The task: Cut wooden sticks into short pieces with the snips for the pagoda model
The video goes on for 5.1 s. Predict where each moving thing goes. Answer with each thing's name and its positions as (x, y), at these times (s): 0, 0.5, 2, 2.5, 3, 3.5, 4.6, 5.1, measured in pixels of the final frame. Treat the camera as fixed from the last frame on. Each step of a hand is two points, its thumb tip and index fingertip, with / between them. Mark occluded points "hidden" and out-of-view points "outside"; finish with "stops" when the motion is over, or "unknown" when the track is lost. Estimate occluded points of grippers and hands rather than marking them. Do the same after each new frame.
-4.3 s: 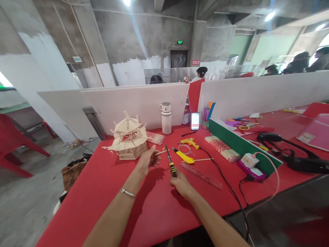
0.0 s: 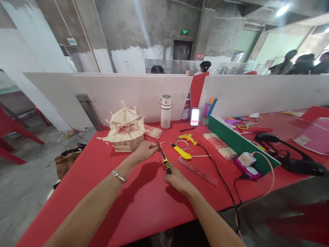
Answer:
yellow and black snips: (166, 163) (167, 161) (169, 153) (163, 158) (166, 158) (165, 156) (165, 150) (164, 153)
short wooden stick: (159, 145) (160, 145) (160, 141) (157, 143) (158, 144) (155, 144) (152, 144) (147, 145)
left hand: (159, 149)/(158, 154) (158, 147)/(156, 154) (169, 158)/(165, 151) (155, 146)/(155, 152) (156, 146)/(157, 150) (158, 145)/(159, 150) (153, 143)/(153, 144) (146, 147)/(149, 148)
right hand: (167, 179)/(167, 172) (167, 178)/(168, 171) (165, 165)/(166, 163) (163, 174)/(165, 167) (165, 173)/(163, 165) (165, 169)/(163, 165) (170, 159)/(160, 156) (170, 161)/(160, 159)

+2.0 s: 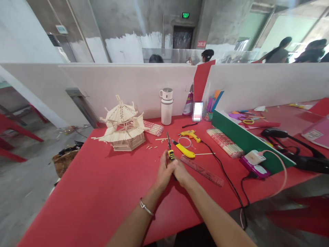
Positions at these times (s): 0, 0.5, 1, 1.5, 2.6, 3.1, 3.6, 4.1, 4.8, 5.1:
yellow and black snips: (171, 153) (164, 159) (168, 158) (166, 156) (167, 150) (166, 153) (169, 149) (174, 147) (170, 152) (171, 149)
short wooden stick: (161, 139) (158, 143) (159, 144) (156, 143) (152, 142) (147, 144) (153, 143) (147, 145) (156, 141) (160, 138)
left hand: (172, 159)/(167, 150) (156, 146)/(155, 152) (157, 146)/(158, 150) (159, 144)/(160, 150) (154, 142)/(154, 142) (146, 146)/(149, 147) (154, 144)/(155, 145) (148, 146)/(148, 147) (155, 143)/(155, 143) (158, 140)/(160, 139)
right hand: (168, 166)/(168, 163) (165, 176)/(167, 168) (167, 175)/(165, 166) (167, 171)/(164, 165) (173, 159)/(161, 156) (172, 162)/(161, 159) (175, 158)/(165, 155) (179, 159)/(170, 153) (173, 166)/(168, 164) (175, 164)/(170, 162)

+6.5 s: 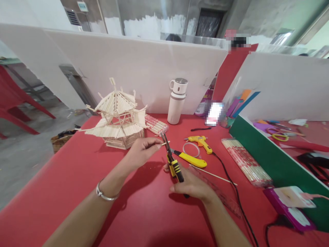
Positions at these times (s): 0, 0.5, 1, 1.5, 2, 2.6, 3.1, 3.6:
left hand: (161, 146)/(163, 148) (162, 147)/(164, 149) (162, 147)/(160, 152) (162, 149)/(158, 157) (162, 149)/(160, 155) stops

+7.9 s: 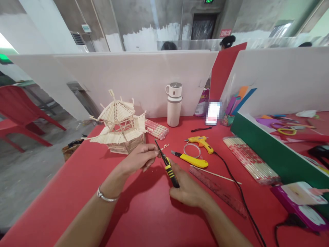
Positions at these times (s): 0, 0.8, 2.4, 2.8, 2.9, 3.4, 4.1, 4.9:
short wooden stick: (159, 152) (158, 151) (157, 158) (160, 159) (161, 159) (163, 162) (162, 158) (161, 155)
left hand: (159, 153)/(157, 158) (159, 152)/(156, 160) (158, 158)/(148, 167) (158, 160)/(152, 170) (159, 161)/(152, 172) (160, 164)/(160, 173) (160, 159)/(155, 170) (160, 156)/(158, 165)
right hand: (174, 190)/(164, 160) (174, 191)/(163, 163) (173, 203)/(159, 179) (172, 194)/(165, 161) (172, 193)/(166, 159) (172, 189)/(171, 157) (170, 188)/(167, 158) (170, 189)/(165, 158)

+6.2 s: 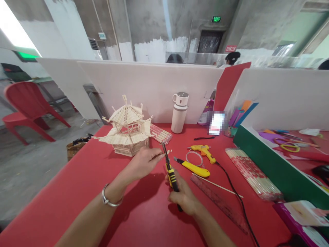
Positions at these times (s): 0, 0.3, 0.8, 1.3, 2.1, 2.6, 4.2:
left hand: (163, 155)/(154, 163) (162, 156)/(152, 163) (163, 154)/(158, 162) (162, 155)/(160, 160) (162, 155)/(156, 163) (164, 154)/(158, 162) (184, 201)/(171, 166)
right hand: (172, 199)/(164, 173) (171, 202)/(164, 182) (172, 201)/(164, 177) (172, 199)/(168, 182) (172, 200)/(165, 175) (172, 198)/(169, 182) (162, 191)/(162, 178)

